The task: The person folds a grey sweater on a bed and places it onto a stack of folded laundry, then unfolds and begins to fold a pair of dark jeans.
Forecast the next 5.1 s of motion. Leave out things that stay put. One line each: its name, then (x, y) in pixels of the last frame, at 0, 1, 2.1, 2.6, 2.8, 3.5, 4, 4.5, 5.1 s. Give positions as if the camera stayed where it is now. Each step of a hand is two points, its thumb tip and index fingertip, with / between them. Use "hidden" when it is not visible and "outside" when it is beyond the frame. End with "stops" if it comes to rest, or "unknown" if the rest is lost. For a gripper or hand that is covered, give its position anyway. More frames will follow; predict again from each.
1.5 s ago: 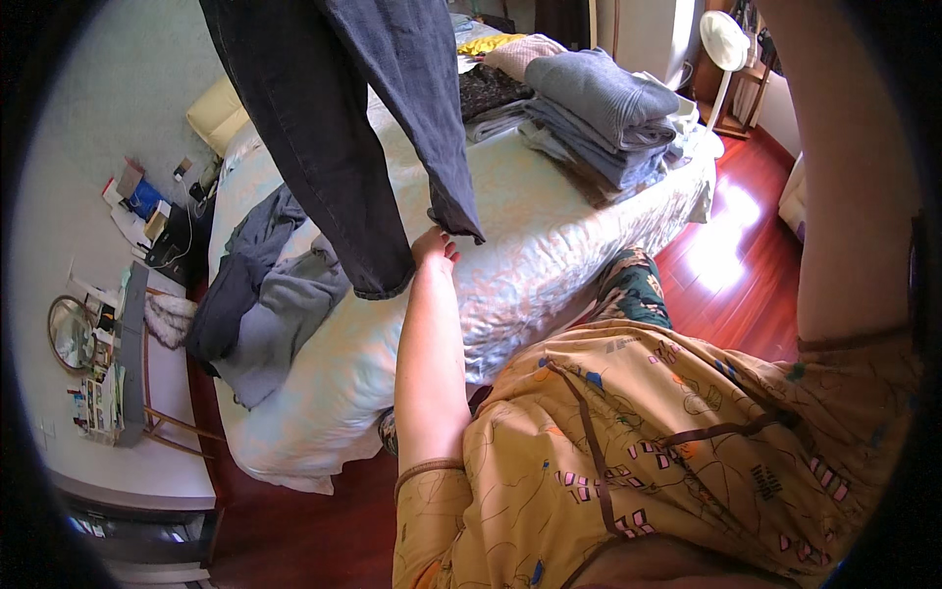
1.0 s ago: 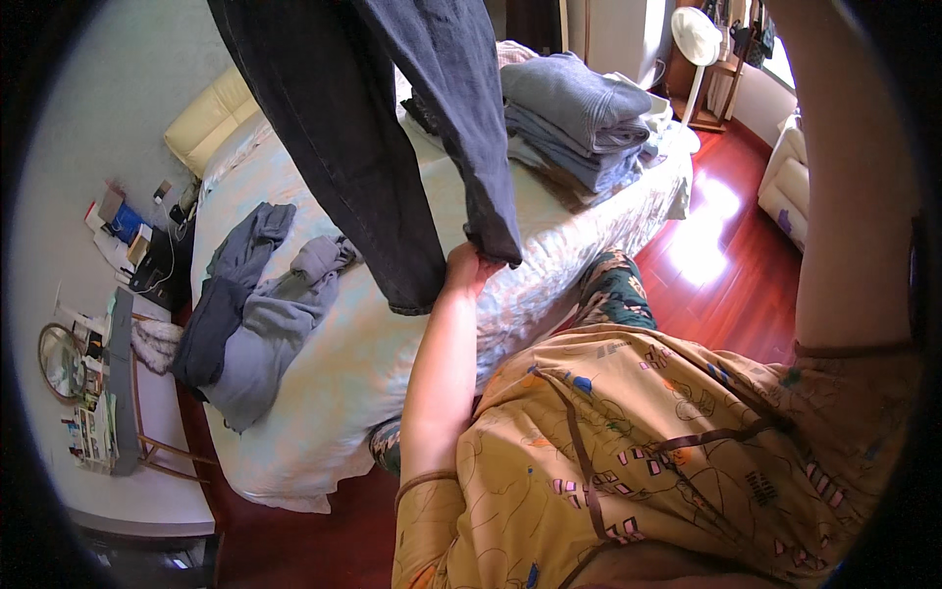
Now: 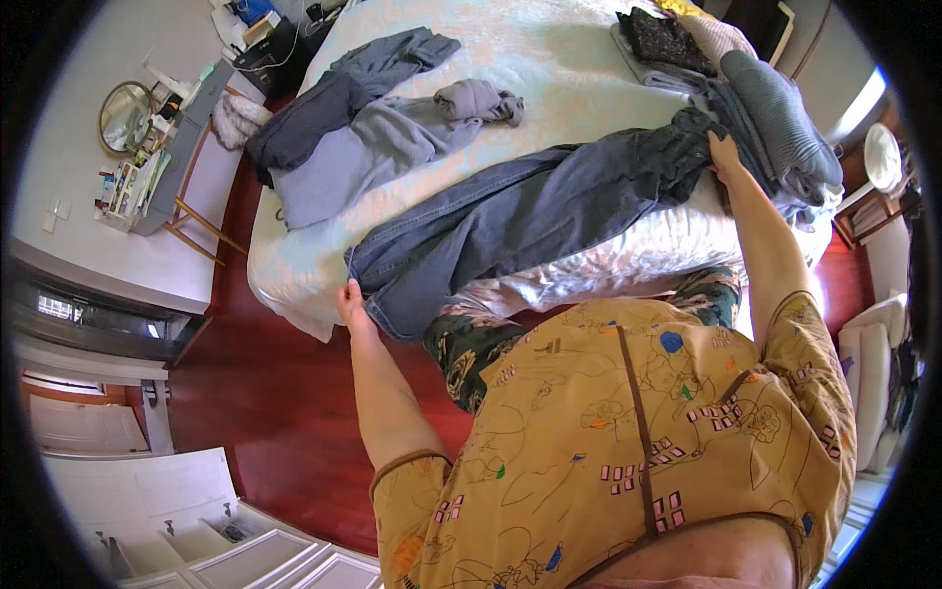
dark jeans: (545, 203) (525, 205) (553, 187) (561, 166) (554, 164) (555, 167) (549, 165) (509, 199) (548, 178)
left hand: (343, 282)/(351, 283) (322, 273)/(338, 266) (385, 280)/(375, 273) (345, 312)/(330, 296) (336, 315)/(322, 301) (354, 296)/(340, 295) (360, 324)/(360, 321) (350, 294)/(333, 285) (348, 261)/(342, 255)
right hand: (703, 126)/(704, 126) (592, 165)/(583, 149) (424, 256)/(422, 243) (374, 210)/(348, 204) (367, 229)/(340, 228) (360, 248)/(364, 241) (354, 245)/(362, 234) (500, 204)/(514, 215) (485, 246)/(476, 230)

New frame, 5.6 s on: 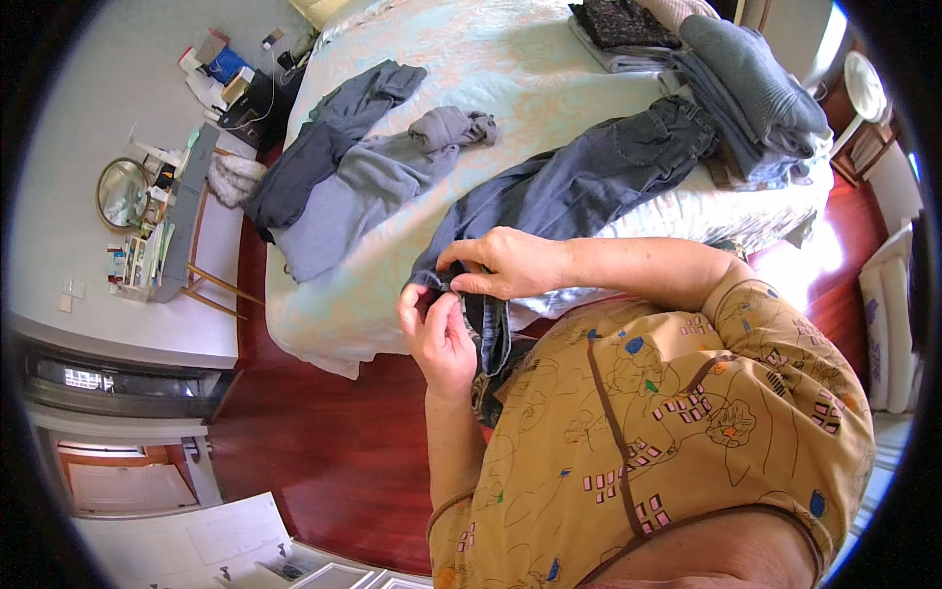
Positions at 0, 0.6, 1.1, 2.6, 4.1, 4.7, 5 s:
dark jeans: (559, 191) (557, 188) (564, 180) (519, 191) (546, 215) (544, 250) (539, 252)
left hand: (452, 301)/(452, 297) (447, 310)/(450, 297) (423, 312)/(415, 309) (372, 335)/(335, 328) (294, 354)/(288, 354) (316, 384)/(310, 383) (319, 394)/(315, 389)
right hand: (457, 292)/(448, 272) (480, 287)/(476, 278) (470, 251)/(459, 236) (328, 319)/(351, 315) (597, 172)/(592, 165) (612, 231)/(600, 225) (597, 217)/(596, 213)

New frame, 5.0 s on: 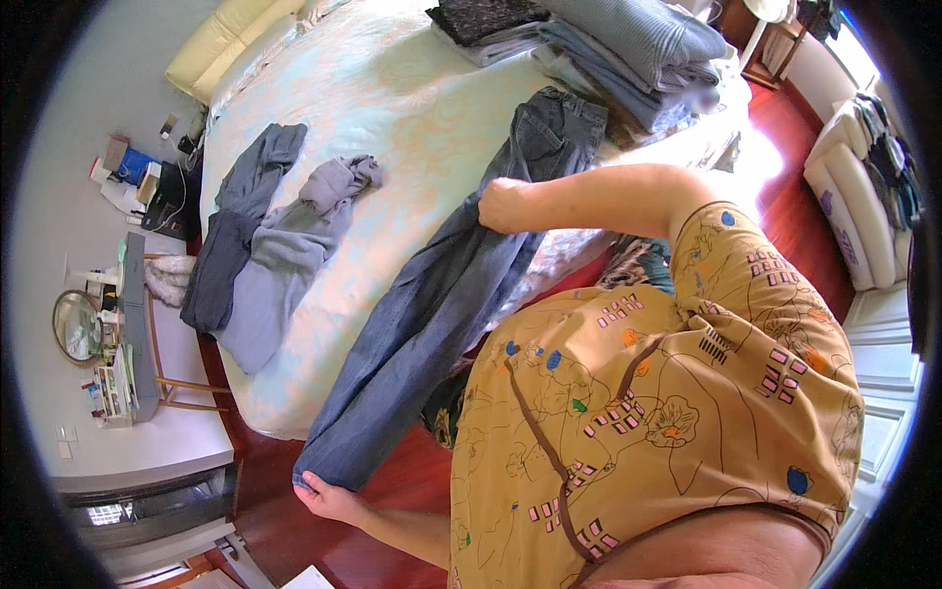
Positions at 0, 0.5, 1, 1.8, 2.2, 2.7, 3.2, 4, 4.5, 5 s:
dark jeans: (453, 280) (453, 270) (417, 269) (408, 256) (402, 296) (398, 254) (391, 262) (391, 262) (401, 257) (408, 252)
left hand: (302, 473)/(299, 468) (303, 475)/(300, 470) (285, 468)/(281, 463) (251, 458)/(252, 453) (252, 444)/(247, 441) (274, 352)/(271, 356) (315, 321)/(295, 323) (297, 403)/(288, 400) (287, 385)/(295, 385) (297, 385)/(297, 396)
right hand: (505, 222)/(504, 218) (501, 167)/(486, 165) (467, 117)/(462, 110) (472, 93)/(467, 87) (493, 100)/(487, 92) (434, 135)/(436, 128) (432, 202)/(416, 187) (461, 261)/(431, 245) stops

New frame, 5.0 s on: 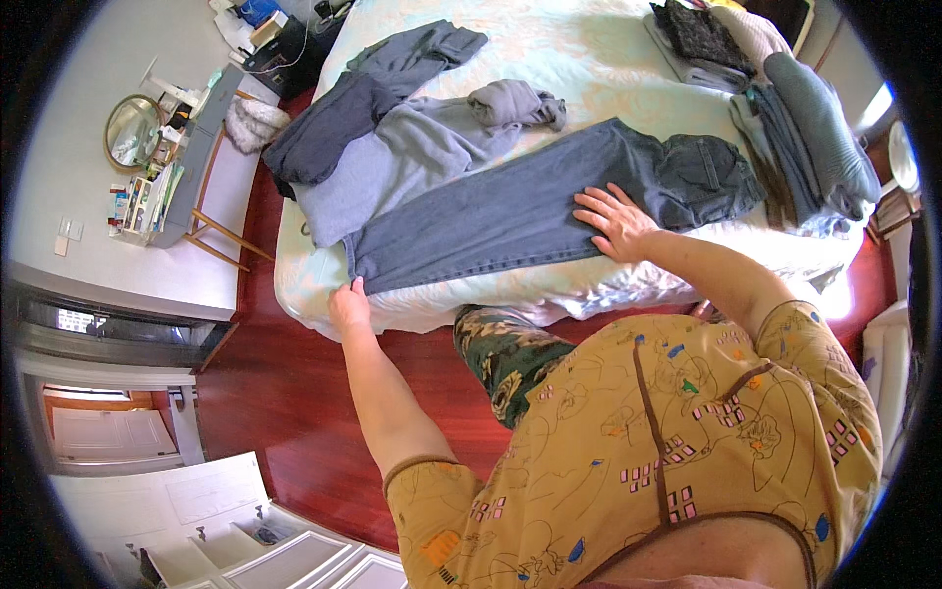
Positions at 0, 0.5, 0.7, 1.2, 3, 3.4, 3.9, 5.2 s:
dark jeans: (537, 206) (546, 199) (546, 199) (546, 199) (582, 188) stops
left hand: (357, 279)/(349, 289) (465, 236)/(427, 222) (418, 237)/(381, 227) (420, 216)/(391, 209) (503, 211)/(469, 191) (514, 216)/(471, 190) (552, 261)/(512, 224) (399, 258)/(363, 242)
right hand: (595, 240)/(578, 211) (599, 240)/(581, 212) (599, 241)/(581, 213) (589, 242)/(573, 217) (739, 180)/(753, 197) (735, 190)/(756, 181) (699, 230)/(698, 218) (683, 230)/(681, 219)

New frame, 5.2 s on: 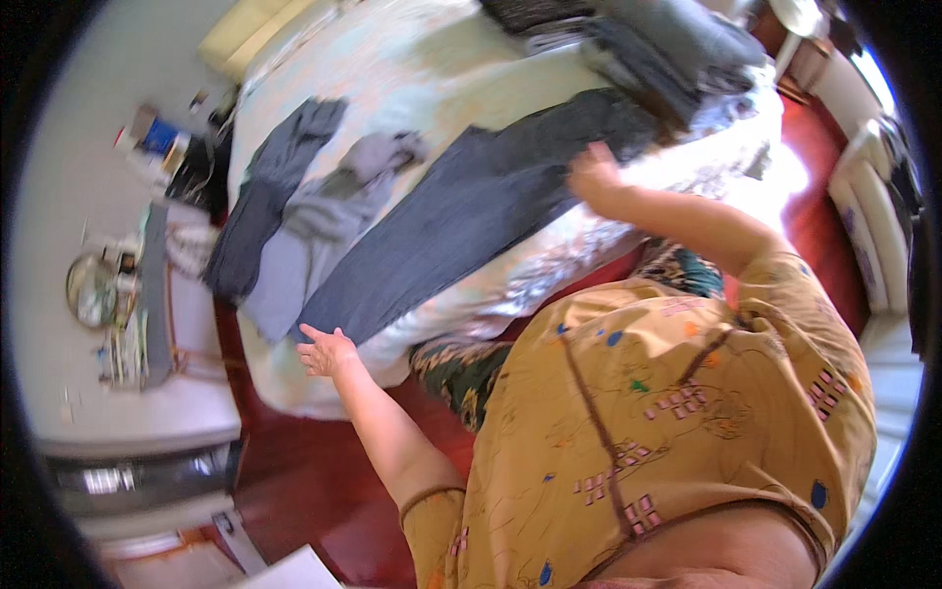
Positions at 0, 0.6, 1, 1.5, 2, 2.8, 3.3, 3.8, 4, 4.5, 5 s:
dark jeans: (464, 206) (464, 206) (486, 197) (486, 208) (486, 203) (495, 199) (490, 199) (474, 205) stops
right hand: (581, 193)/(575, 184) (591, 174)/(598, 144) (585, 104)/(599, 99) (599, 105)/(620, 109) (601, 93)/(617, 112) (616, 99)/(618, 101) (604, 93)/(606, 87) (574, 139)/(568, 114) stops

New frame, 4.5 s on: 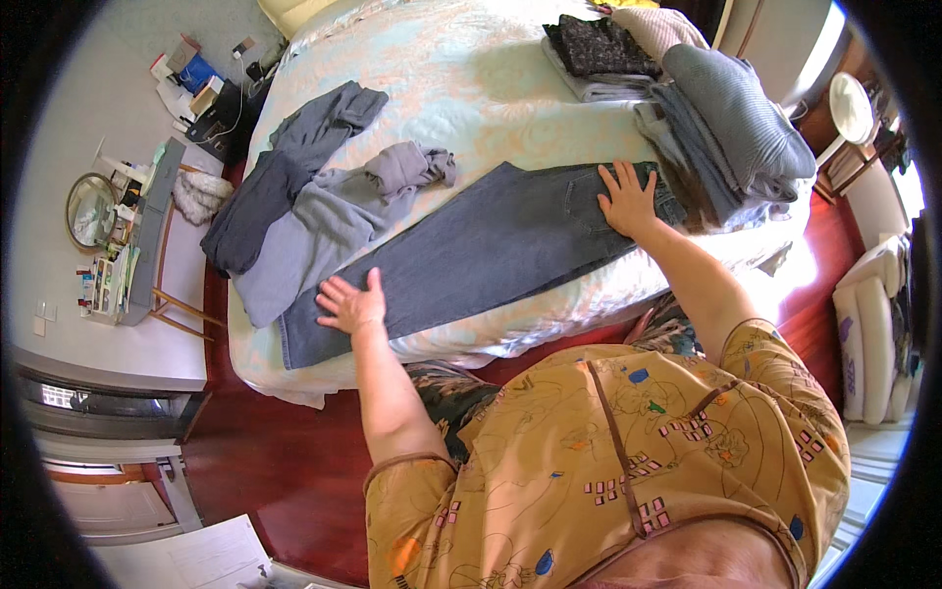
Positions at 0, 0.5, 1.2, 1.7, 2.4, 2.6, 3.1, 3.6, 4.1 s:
left hand: (383, 269)/(337, 273) (382, 313)/(343, 312) unknown
right hand: (604, 195)/(604, 168) (610, 195)/(609, 166) (619, 240)/(631, 207) (650, 257)/(656, 223) (665, 235)/(666, 231) (661, 235)/(660, 229) (534, 257)/(526, 222) (508, 178)/(508, 165) (509, 170)/(522, 157)

